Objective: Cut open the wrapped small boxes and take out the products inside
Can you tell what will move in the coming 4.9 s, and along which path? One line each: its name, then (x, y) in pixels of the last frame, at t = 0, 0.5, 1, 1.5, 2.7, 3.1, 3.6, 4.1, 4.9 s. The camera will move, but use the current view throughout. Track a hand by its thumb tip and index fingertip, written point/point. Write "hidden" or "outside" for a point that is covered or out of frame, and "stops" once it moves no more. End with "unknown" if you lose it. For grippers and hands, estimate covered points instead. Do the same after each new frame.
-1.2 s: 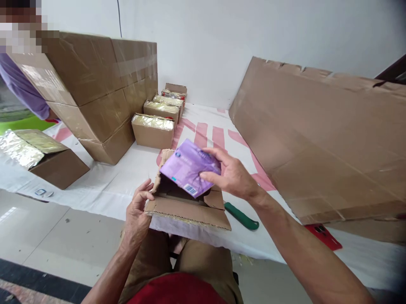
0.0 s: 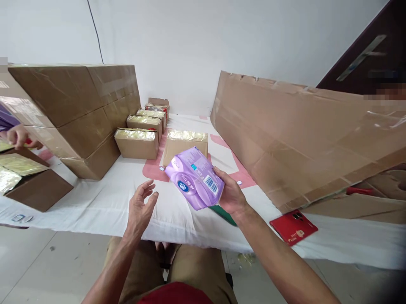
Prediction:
small cardboard box with yellow tape: (185, 146) (185, 146) (185, 146) (185, 146) (185, 146) (185, 143) (179, 166) (159, 172) (164, 179)
purple tissue pack: (194, 178) (174, 189) (154, 202) (145, 179) (134, 150) stops
left hand: (157, 192)/(153, 182) (135, 192)/(150, 193) (140, 215)/(145, 182) (140, 195)/(136, 184) (139, 167)/(135, 161) (166, 157)/(161, 152) (152, 186)/(149, 182) (143, 190)/(137, 185) (145, 190)/(142, 188)
right hand: (211, 166)/(207, 170) (185, 200)/(184, 182) (181, 216)/(184, 175) (156, 197)/(163, 173) (179, 158)/(178, 152) (199, 161)/(202, 153) (193, 191)/(200, 178) (191, 177)/(194, 154) (195, 186)/(195, 168)

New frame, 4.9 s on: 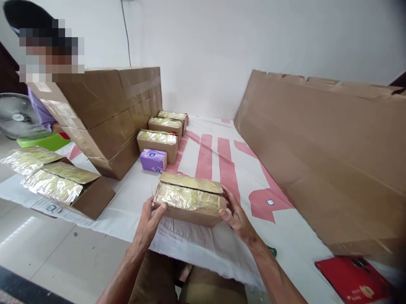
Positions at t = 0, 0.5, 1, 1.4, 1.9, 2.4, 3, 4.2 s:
small cardboard box with yellow tape: (190, 199) (144, 172) (144, 170) (145, 167) (152, 157) (157, 147) stops
left hand: (164, 201)/(159, 196) (124, 178)/(122, 177) (151, 186)/(136, 179) (157, 182)/(140, 175) (162, 170)/(149, 165) (164, 158)/(150, 153) (156, 214)/(156, 207) (150, 216)/(153, 212)
right hand: (220, 205)/(219, 182) (167, 173)/(172, 158) (165, 188)/(169, 174) (166, 193)/(168, 176) (167, 193)/(170, 178) (167, 193)/(170, 179) (172, 187)/(168, 184) (172, 175)/(174, 171)

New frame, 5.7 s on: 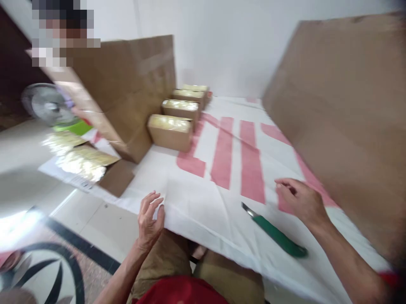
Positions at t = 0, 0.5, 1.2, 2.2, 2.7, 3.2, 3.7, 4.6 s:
small cardboard box with yellow tape: (100, 169) (100, 169) (188, 195) (215, 208) stops
green utility knife: (276, 232) (276, 232) (276, 232) (276, 232) (276, 232) (276, 232) (276, 232) (306, 236)
left hand: (155, 206)/(158, 201) (59, 166)/(51, 164) (155, 196)/(149, 194) (186, 200)/(177, 190) (182, 200)/(176, 188) (184, 201)/(179, 189) (184, 201)/(180, 188) (184, 195)/(185, 185)
right hand: (273, 182)/(269, 184) (125, 176)/(129, 159) (225, 184)/(214, 173) (276, 223)/(269, 210) (258, 218)/(248, 201) (260, 222)/(247, 203) (286, 223)/(274, 210) (301, 240)/(288, 220)

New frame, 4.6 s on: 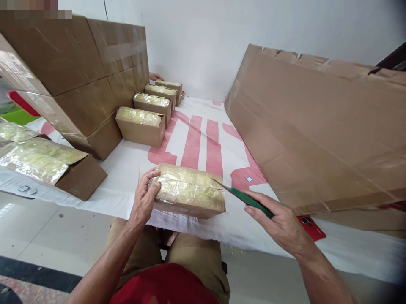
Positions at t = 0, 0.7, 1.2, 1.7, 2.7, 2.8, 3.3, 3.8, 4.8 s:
pink wet wipes pack with white lid: hidden hidden hidden hidden (186, 192) (186, 192) (180, 191) (181, 185) (240, 211)
green utility knife: (247, 199) (192, 180) (216, 196) (233, 207) (245, 216) stops
left hand: (158, 183)/(159, 174) (158, 184)/(159, 173) (157, 183)/(153, 170) (155, 194)/(148, 184) (151, 201)/(148, 207) (151, 201)/(148, 207) (155, 205)/(150, 192) (168, 201)/(163, 188) unknown
right hand: (244, 203)/(238, 191) (198, 180)/(196, 185) unknown

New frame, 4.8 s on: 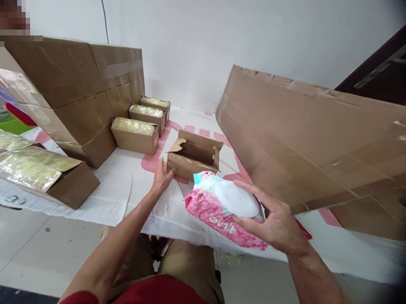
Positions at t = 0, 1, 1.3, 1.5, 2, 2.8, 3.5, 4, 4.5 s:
pink wet wipes pack with white lid: (223, 209) (152, 168) (135, 121) (124, 110) (126, 168) (132, 151) (135, 145) (143, 136) (144, 137)
right hand: (234, 208)/(231, 182) (171, 187)/(183, 159) (163, 152)/(185, 118) (155, 143)/(179, 107) (142, 178)/(145, 160) (143, 170)/(144, 157) (144, 164)/(146, 150) (146, 157)/(150, 144) (177, 199)/(171, 197)

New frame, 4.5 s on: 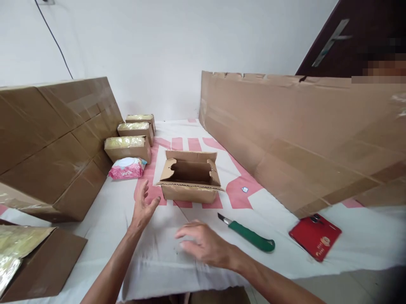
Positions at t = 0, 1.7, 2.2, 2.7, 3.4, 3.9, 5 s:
small cardboard box with yellow tape: (190, 178) (118, 182) (115, 176) (111, 177) stops
green utility knife: (249, 235) (249, 235) (249, 235) (249, 235) (249, 235) (249, 235) (256, 223)
small cardboard box with yellow tape: (33, 258) (33, 258) (33, 258) (33, 258) (23, 249) (134, 236) (182, 237)
left hand: (157, 193)/(147, 179) (110, 196)/(94, 196) (128, 189)/(116, 187) (145, 215)/(143, 205) outside (84, 257)/(83, 252) (150, 234)/(151, 219)
right hand: (181, 240)/(174, 239) (137, 175)/(140, 171) (141, 200)/(143, 186) (139, 199)/(139, 186) (58, 230)/(66, 215) (164, 206)/(156, 204) (260, 221)/(249, 214)

